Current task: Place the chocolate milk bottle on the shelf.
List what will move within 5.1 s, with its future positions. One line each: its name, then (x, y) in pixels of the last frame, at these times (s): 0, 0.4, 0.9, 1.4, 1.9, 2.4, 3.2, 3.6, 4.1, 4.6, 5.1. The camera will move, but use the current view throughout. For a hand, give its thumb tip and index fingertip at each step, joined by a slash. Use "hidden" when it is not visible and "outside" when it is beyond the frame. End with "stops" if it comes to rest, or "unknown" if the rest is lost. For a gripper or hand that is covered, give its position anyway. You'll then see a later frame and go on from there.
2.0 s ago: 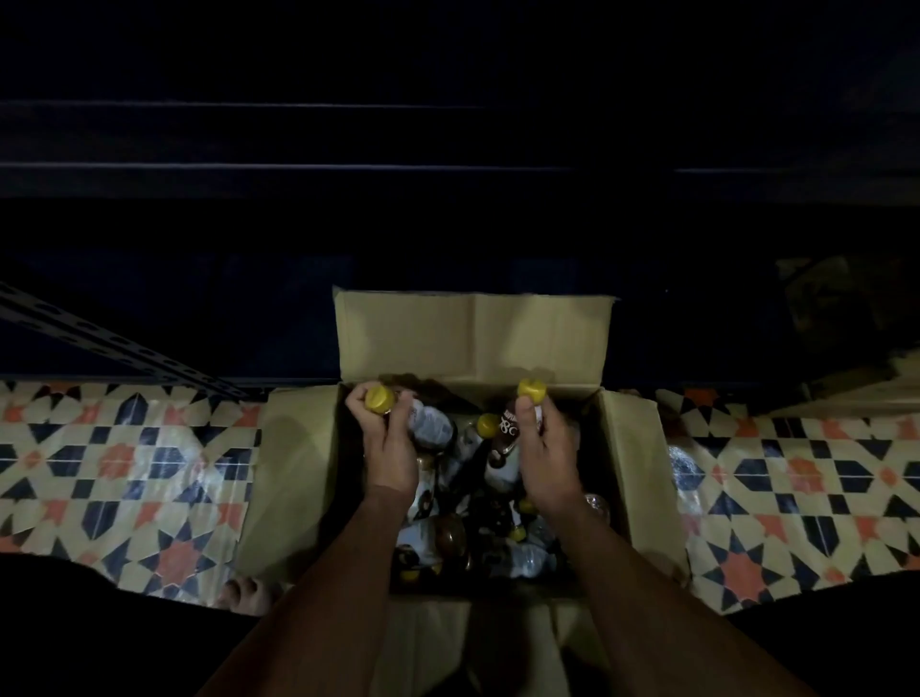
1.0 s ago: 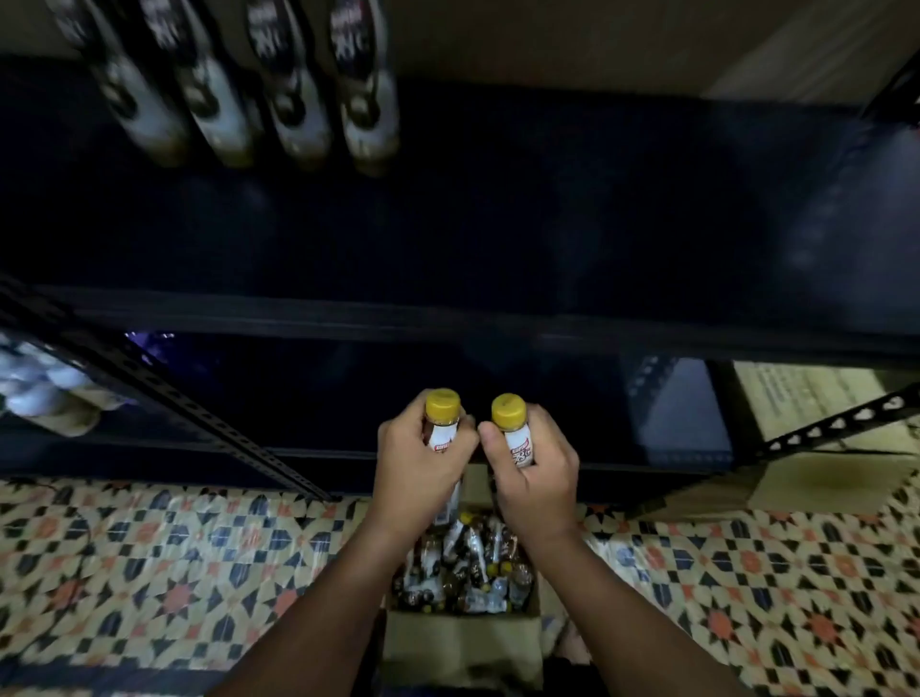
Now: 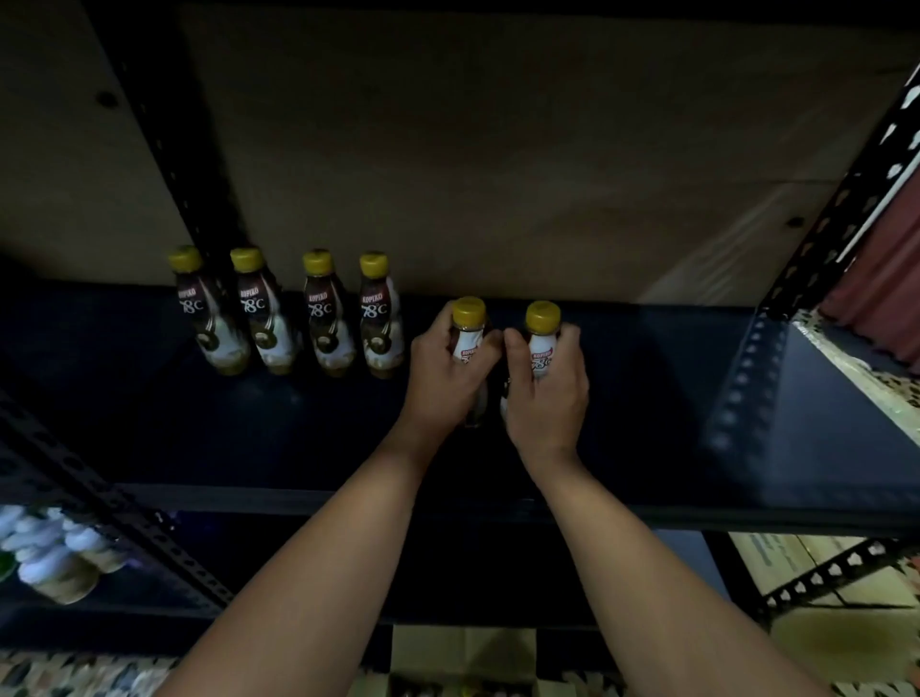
yellow-capped chocolate milk bottle: (469, 364) (474, 334) (473, 335) (472, 334) (450, 330) (441, 324) stops
yellow-capped chocolate milk bottle: (532, 366) (534, 340) (536, 341) (536, 345) (531, 342) (501, 328) (493, 323) stops
left hand: (494, 336)/(482, 341) (505, 306)/(489, 310) (483, 378)/(462, 323) (489, 373)/(455, 329) (466, 375)/(433, 324) (459, 372)/(423, 322) (441, 373)/(417, 323) (439, 369)/(414, 324) (441, 367)/(415, 326) (440, 368)/(417, 332) (437, 553)/(418, 536)
right hand: (515, 334)/(535, 345) (510, 308)/(535, 313) (508, 382)/(542, 341) (500, 391)/(540, 341) (504, 386)/(537, 341) (479, 374)/(507, 329) (475, 375)/(514, 309) (473, 375)/(513, 308) (474, 373)/(518, 307) (476, 379)/(539, 314) (486, 569)/(507, 531)

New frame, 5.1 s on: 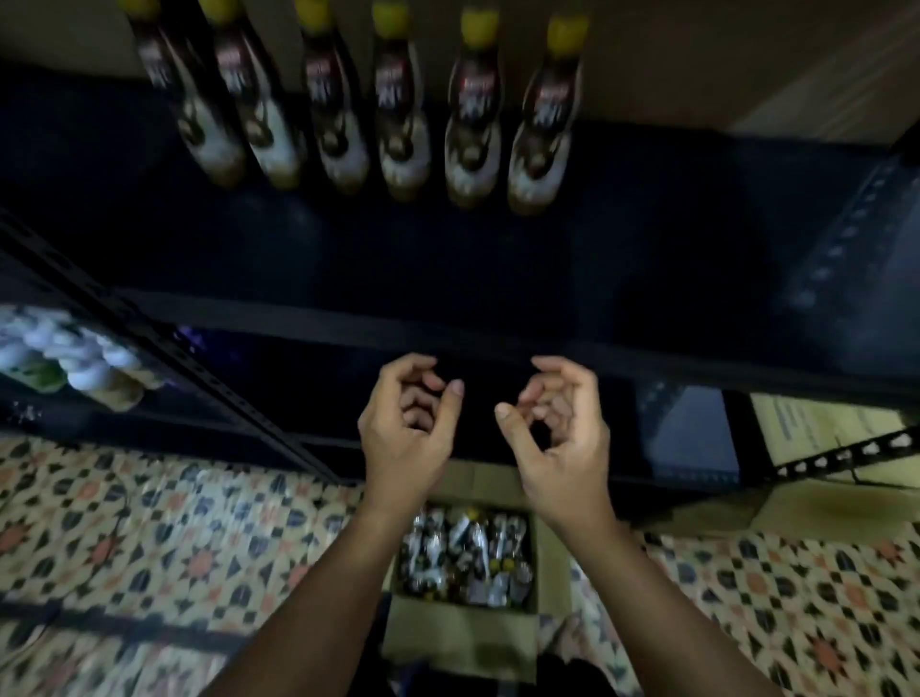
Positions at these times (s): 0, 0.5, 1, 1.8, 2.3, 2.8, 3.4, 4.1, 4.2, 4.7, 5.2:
yellow-capped chocolate milk bottle: hidden hidden hidden (437, 544) (439, 537) (445, 526) (436, 433) (475, 212) (479, 203) (486, 178) (485, 179)
yellow-capped chocolate milk bottle: hidden hidden (464, 525) (475, 532) (475, 549) (479, 527) (502, 439) (571, 222) (572, 214) (581, 187) (582, 191)
left hand: (456, 385)/(437, 364) (428, 533)/(431, 521) (445, 555)/(432, 519) (446, 561)/(430, 537) (449, 554)/(426, 533) (458, 537)/(451, 520) (468, 444)/(451, 419) (528, 234)/(519, 182) (523, 229)/(521, 184) (526, 201)/(494, 134) (500, 240)/(472, 154)
right hand: (508, 404)/(536, 366) (485, 538)/(491, 514) (456, 530)/(481, 505) (479, 529)/(492, 516) (482, 530)/(485, 520) (463, 526)/(473, 517) (473, 426)/(498, 407) (526, 203)/(576, 171) (530, 196)/(579, 160) (525, 184)/(608, 119) (533, 245)/(591, 168)

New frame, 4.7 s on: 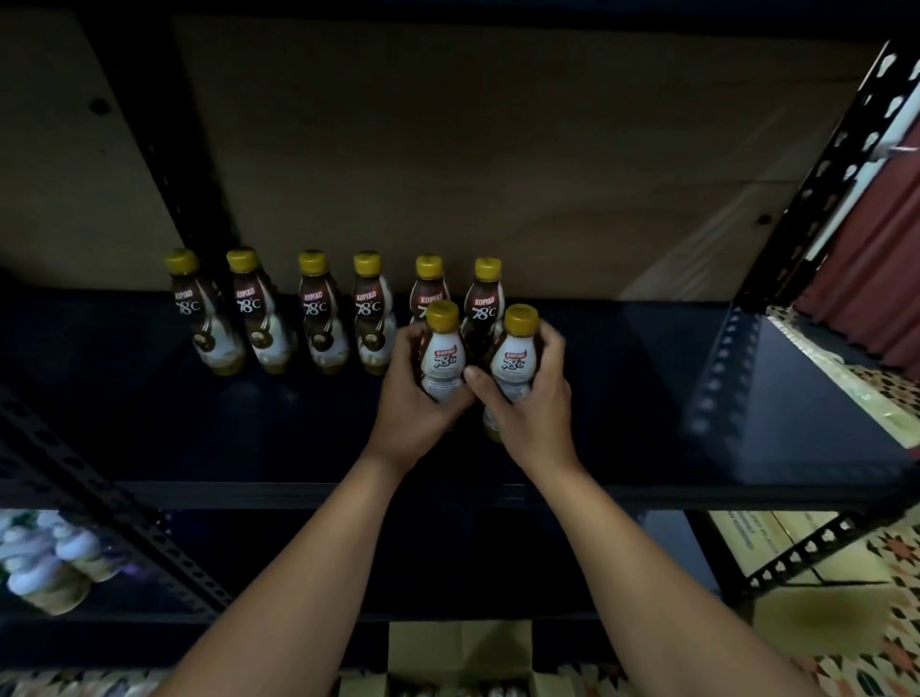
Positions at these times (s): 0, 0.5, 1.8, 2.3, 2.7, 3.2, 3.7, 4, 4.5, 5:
yellow-capped chocolate milk bottle: (443, 368) (442, 366) (449, 365) (520, 361) (558, 359) (539, 317) stops
yellow-capped chocolate milk bottle: (512, 371) (515, 368) (516, 367) (581, 364) (611, 360) (597, 327) (586, 322) stops
left hand: (474, 382)/(446, 338) (458, 410)/(431, 350) (468, 400)/(430, 338) (533, 397)/(508, 334) (565, 366)/(586, 295) (542, 317)/(552, 271) (539, 307)/(549, 268) (541, 318)/(548, 270) stops
right hand: (472, 372)/(522, 325) (485, 410)/(518, 353) (480, 409)/(512, 359) (537, 404)/(570, 366) (571, 402)/(599, 368) (563, 368)/(587, 332) (555, 366)/(591, 307) (557, 362)/(592, 301) stops

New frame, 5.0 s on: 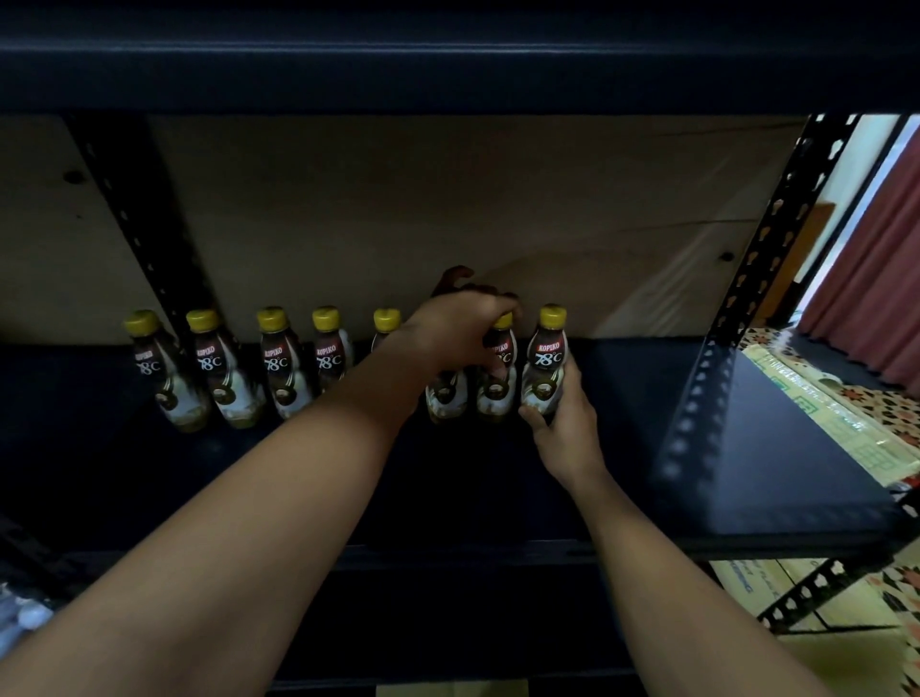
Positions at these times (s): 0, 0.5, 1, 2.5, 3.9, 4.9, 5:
yellow-capped chocolate milk bottle: hidden hidden hidden outside outside (438, 689) (433, 659)
yellow-capped chocolate milk bottle: hidden hidden hidden outside outside (482, 682) (481, 655)
left hand: (496, 367)/(511, 316) (483, 423)/(485, 385) outside outside outside outside/(451, 655) (472, 675)/(448, 627)
right hand: (525, 409)/(559, 344) (516, 458)/(563, 409) outside/(480, 696) outside outside (477, 671)/(478, 630) (474, 638)/(478, 599)

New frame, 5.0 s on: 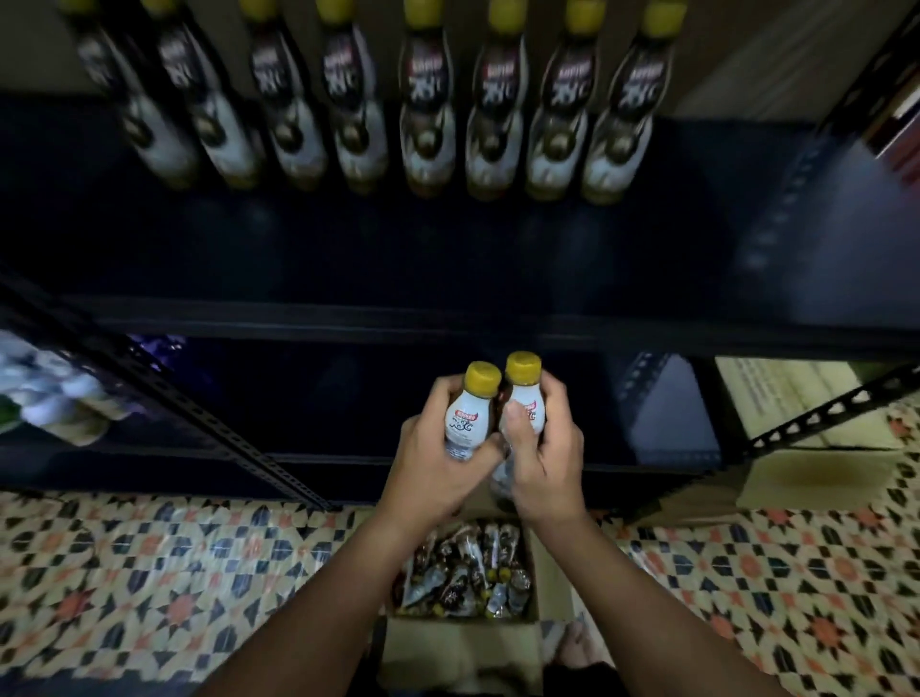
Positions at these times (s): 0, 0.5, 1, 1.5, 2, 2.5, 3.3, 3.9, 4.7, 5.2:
yellow-capped chocolate milk bottle: (469, 423) (450, 196) (435, 161) (427, 161) (432, 164) (452, 164) (720, 161) (708, 123) (711, 108) (714, 104)
yellow-capped chocolate milk bottle: (520, 420) (539, 194) (525, 148) (530, 157) (534, 159) (541, 155) (814, 166) (798, 136) (776, 117) (778, 116)
left hand: (508, 437)/(485, 396) (495, 205)/(456, 169) (479, 187)/(435, 112) (456, 197)/(419, 134) (456, 207)/(437, 172) (473, 210)/(448, 141) (749, 225)/(735, 108) (722, 128)/(757, 37) (723, 126)/(756, 32) (660, 106)/(684, 40)
right hand: (515, 403)/(518, 374) (549, 154)/(554, 133) (522, 132)/(533, 86) (478, 201)/(530, 147) (490, 245)/(529, 154) (497, 236)/(529, 157) (710, 234)/(778, 181) (723, 212)/(767, 160) (710, 180)/(767, 110) (707, 178)/(767, 107)

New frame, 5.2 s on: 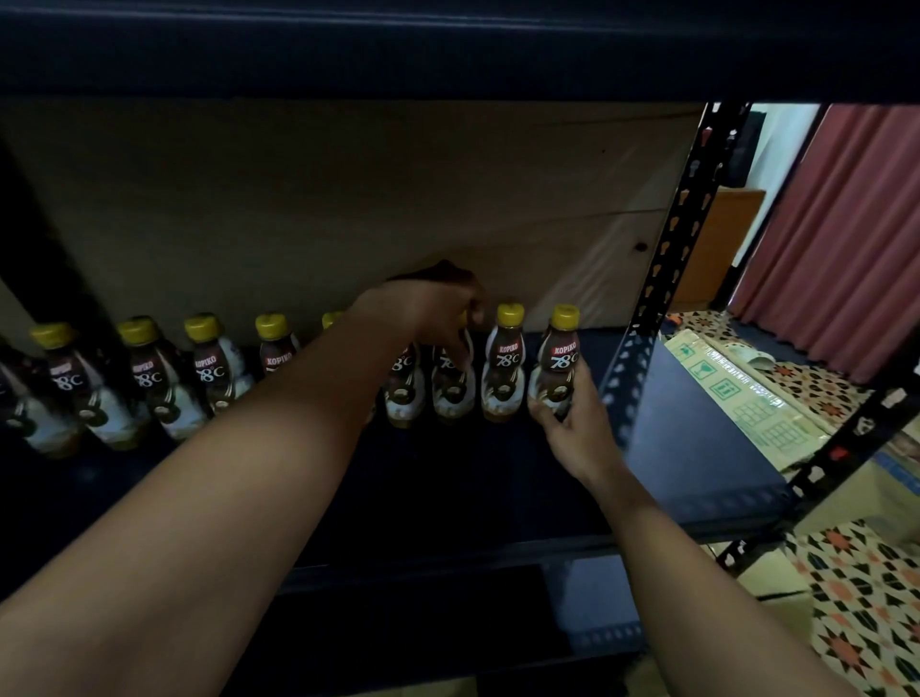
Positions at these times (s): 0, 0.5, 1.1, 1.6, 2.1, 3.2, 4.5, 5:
left hand: (464, 369)/(475, 322) (525, 351)/(522, 318) (525, 352)/(521, 316) (528, 347)/(526, 299) (440, 521)/(432, 517) outside outside outside
right hand: (529, 400)/(558, 347) (534, 397)/(565, 341) (535, 397)/(573, 339) (532, 395)/(592, 335) (474, 535)/(492, 521) outside outside outside

